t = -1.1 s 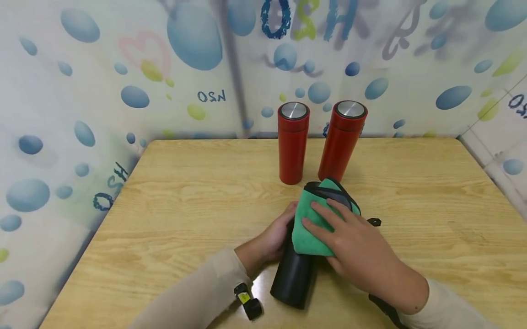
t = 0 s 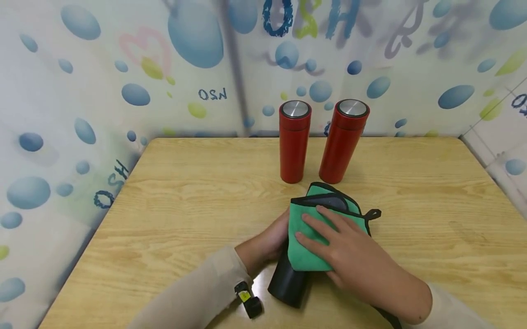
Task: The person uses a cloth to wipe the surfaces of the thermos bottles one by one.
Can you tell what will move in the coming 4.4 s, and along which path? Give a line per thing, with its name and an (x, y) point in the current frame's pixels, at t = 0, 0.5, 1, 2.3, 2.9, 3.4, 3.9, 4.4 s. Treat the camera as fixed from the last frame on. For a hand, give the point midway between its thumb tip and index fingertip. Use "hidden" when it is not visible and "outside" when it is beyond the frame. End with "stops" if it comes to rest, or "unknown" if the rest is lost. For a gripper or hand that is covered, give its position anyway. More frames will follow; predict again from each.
black thermos bottle: (302, 250) (301, 250) (298, 250) (298, 251) (301, 252) (254, 211) (246, 187) hidden
green cloth with black trim: (323, 228) (319, 236) (320, 215) (345, 212) (348, 212) (323, 245) (308, 257) hidden
left hand: (305, 207) (302, 216) (303, 208) (306, 212) (307, 207) (245, 179) (218, 164) unknown
right hand: (305, 253) (302, 259) (313, 231) (322, 186) (329, 183) (323, 213) (308, 225) unknown

